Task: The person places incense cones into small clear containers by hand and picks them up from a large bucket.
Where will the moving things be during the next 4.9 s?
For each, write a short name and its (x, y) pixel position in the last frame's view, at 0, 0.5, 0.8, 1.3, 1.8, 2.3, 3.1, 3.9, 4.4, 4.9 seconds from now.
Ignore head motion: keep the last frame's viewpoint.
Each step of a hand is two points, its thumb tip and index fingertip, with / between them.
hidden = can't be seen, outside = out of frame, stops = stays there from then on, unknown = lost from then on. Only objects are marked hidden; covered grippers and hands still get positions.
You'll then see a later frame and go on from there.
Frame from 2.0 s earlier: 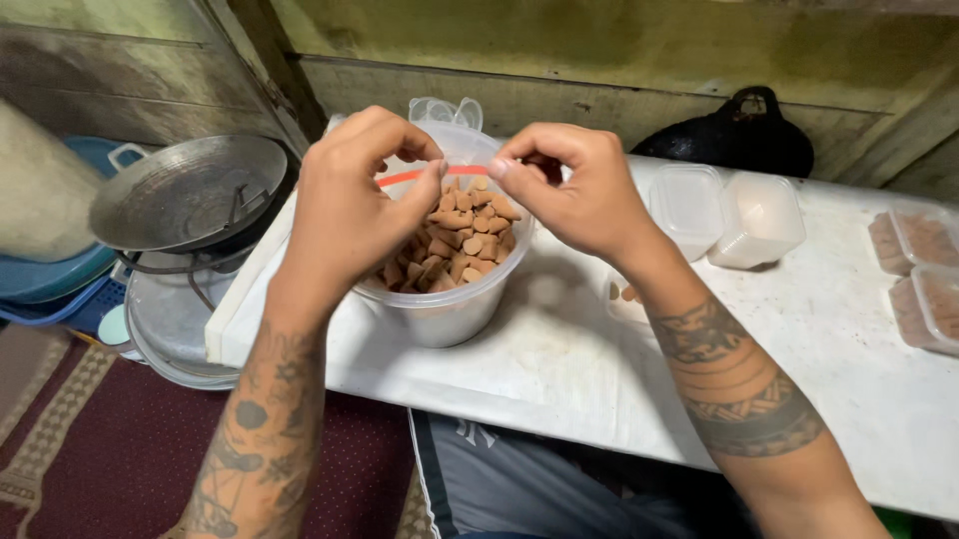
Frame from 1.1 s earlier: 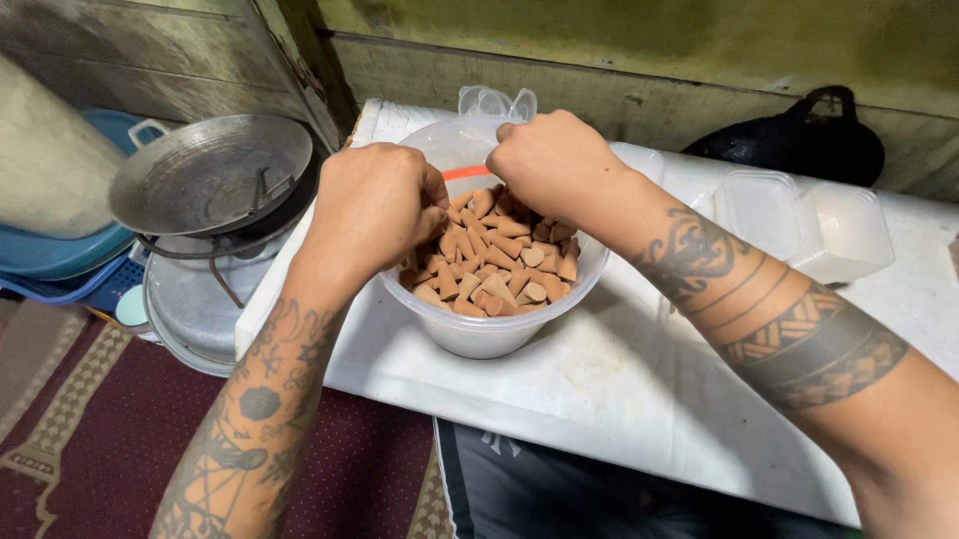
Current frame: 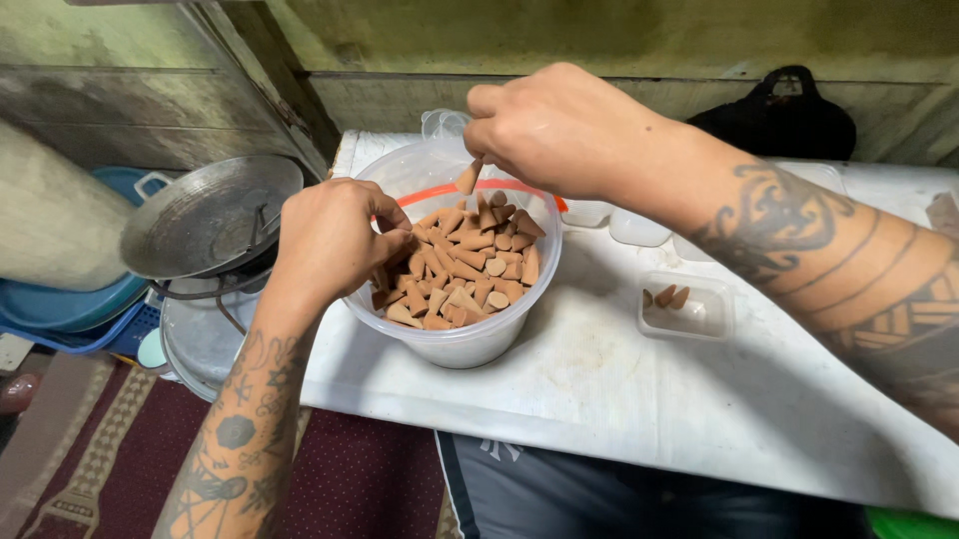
brown incense cone: (469, 177) (678, 232) (698, 252) (705, 256) (696, 263) (702, 261) (704, 258) (686, 254) (692, 262) (686, 255)
left hand: (403, 235)/(396, 237) (397, 228)/(399, 231) (404, 227)/(401, 223) (720, 285)/(724, 264) (699, 270)/(701, 243) (697, 273)/(700, 241) (691, 273)/(690, 252) (670, 243)/(685, 263) (679, 253)/(691, 275) (667, 248)/(680, 270)
right hand: (505, 150)/(519, 157) (712, 233)/(710, 224) (727, 257)/(723, 251) (731, 264)/(731, 258) (721, 269)/(720, 259) (725, 268)/(725, 258) (746, 260)/(750, 239) (736, 264)/(736, 245) (748, 259)/(746, 243) (740, 263)/(738, 246)

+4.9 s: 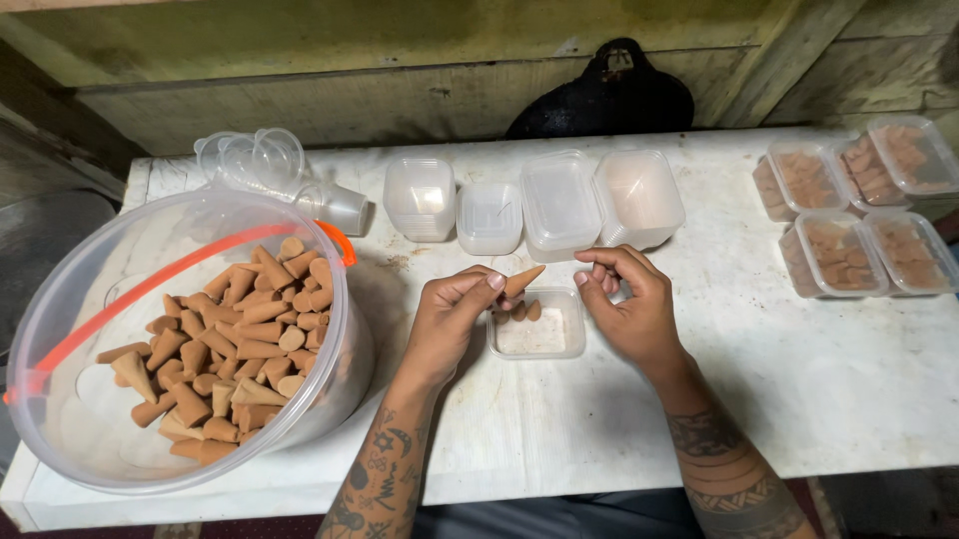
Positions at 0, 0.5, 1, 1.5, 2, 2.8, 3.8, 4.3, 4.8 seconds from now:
brown incense cone: (521, 280) (533, 282) (529, 274) (543, 285) (545, 288) (579, 302) (596, 308) (595, 315) (618, 311)
left hand: (500, 276)/(520, 295) (520, 299)/(516, 280) (519, 290)/(516, 267) (530, 298)/(528, 277) (533, 300)/(531, 278) (516, 281)/(510, 276) (547, 372)/(535, 274) stops
right hand: (582, 273)/(577, 256) (581, 272)/(576, 255) (570, 284)/(573, 257) (567, 289)/(566, 264) (563, 292)/(561, 278) (589, 295)/(582, 298) (598, 299)/(589, 312) (606, 285)/(597, 312) (610, 277)/(622, 312)

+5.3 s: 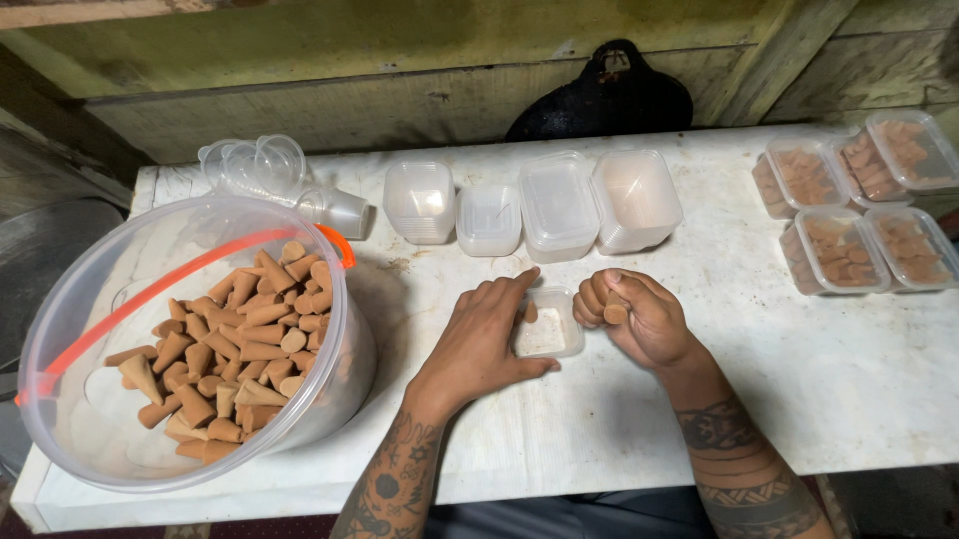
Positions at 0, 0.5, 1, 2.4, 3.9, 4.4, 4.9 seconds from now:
brown incense cone: (614, 313) (617, 311) (616, 311) (558, 303) (521, 313) (523, 307) (531, 288)
left hand: (545, 367)/(535, 275) (545, 369)/(533, 274) (545, 369)/(533, 274) (554, 320)/(542, 304) (500, 311)/(522, 324) (505, 307)/(523, 323) (529, 310)/(518, 280)
right hand: (607, 275)/(625, 310) (611, 274)/(627, 307) (611, 272)/(625, 307) (587, 273)/(586, 312) (611, 264)/(583, 273) (611, 263)/(582, 273) (585, 273)/(576, 264)

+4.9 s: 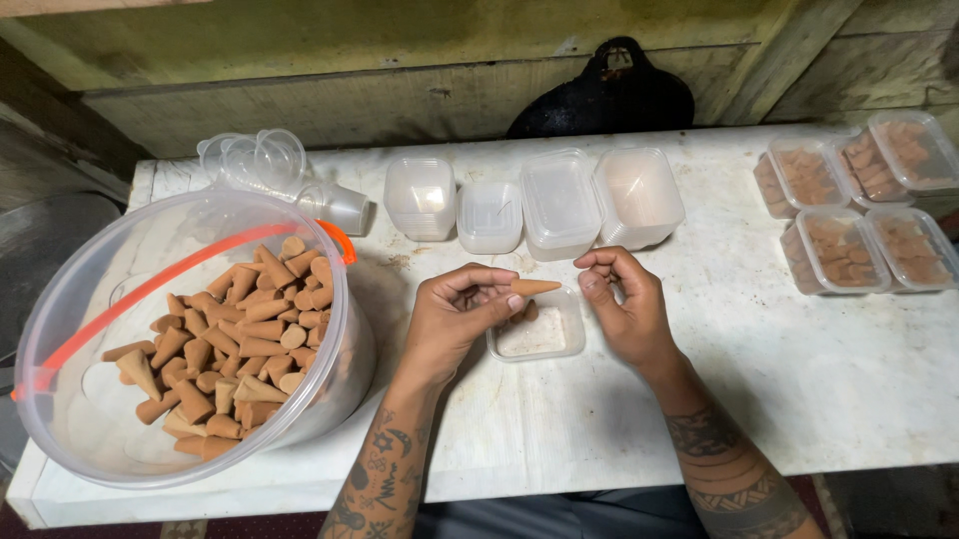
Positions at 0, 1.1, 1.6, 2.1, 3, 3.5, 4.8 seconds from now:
brown incense cone: (532, 286) (590, 216) (601, 233) (581, 231) (595, 226) (591, 221) (585, 231)
left hand: (530, 308)/(519, 277) (616, 285)/(575, 145) (613, 271)/(617, 179) (592, 244)/(580, 184) (598, 216)/(587, 198) (589, 211)/(576, 192) (574, 232)/(592, 209)
right hand: (586, 271)/(577, 262) (583, 240)/(596, 213) (624, 249)/(596, 240) (596, 238)/(578, 238) (615, 242)/(587, 214) (596, 240)/(590, 220) (606, 235)/(588, 251)

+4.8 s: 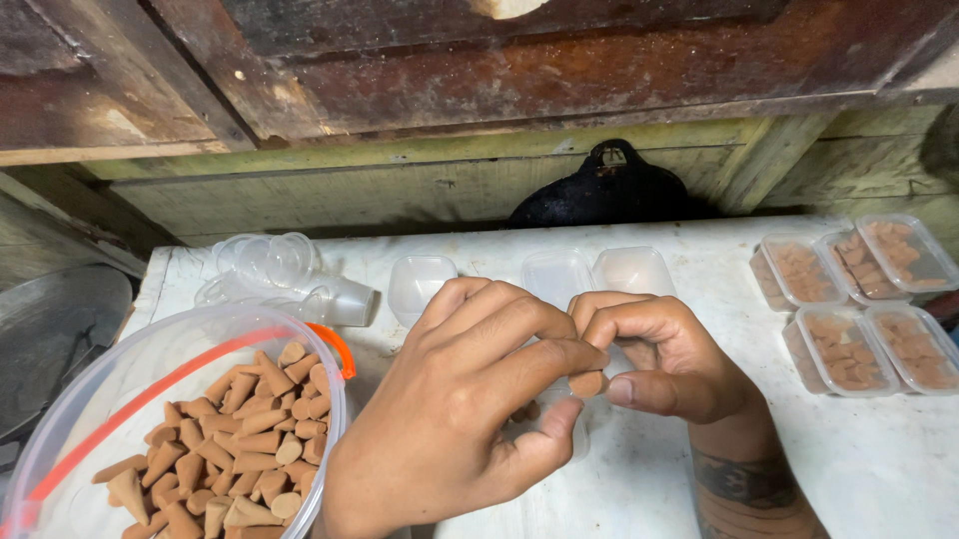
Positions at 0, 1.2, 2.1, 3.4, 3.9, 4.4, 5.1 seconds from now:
brown incense cone: (587, 382) (591, 387) (592, 384) (586, 368) (585, 377) (578, 359) (588, 358)
left hand: (577, 392)/(594, 372) (596, 406)/(594, 358) (590, 386)/(585, 376) (580, 395)/(598, 349) (569, 383)/(577, 376) (578, 368)/(553, 350) (574, 373)/(580, 339)
right hand: (609, 385)/(592, 387) (610, 388)/(597, 369) (625, 380)/(580, 342) (602, 374)/(583, 371) (606, 385)/(586, 358) (582, 381)/(589, 343) (597, 369)/(594, 348)

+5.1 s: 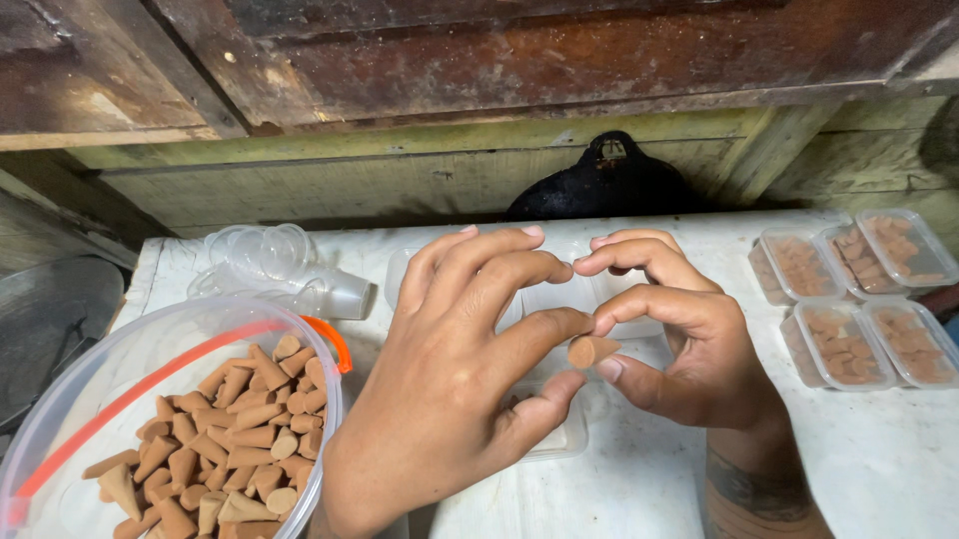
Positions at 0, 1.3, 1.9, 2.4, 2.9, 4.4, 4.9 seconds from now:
left hand: (576, 366)/(582, 332) (571, 356)/(566, 341) (578, 361)/(566, 325) (581, 364)/(573, 346) (582, 361)/(572, 346) (594, 372)/(625, 336) (591, 361)/(610, 335)
right hand: (599, 362)/(595, 341) (614, 353)/(615, 344) (628, 353)/(632, 337) (614, 363)/(622, 347) (637, 372)/(636, 329) (626, 362)/(623, 343) (626, 360)/(613, 327)

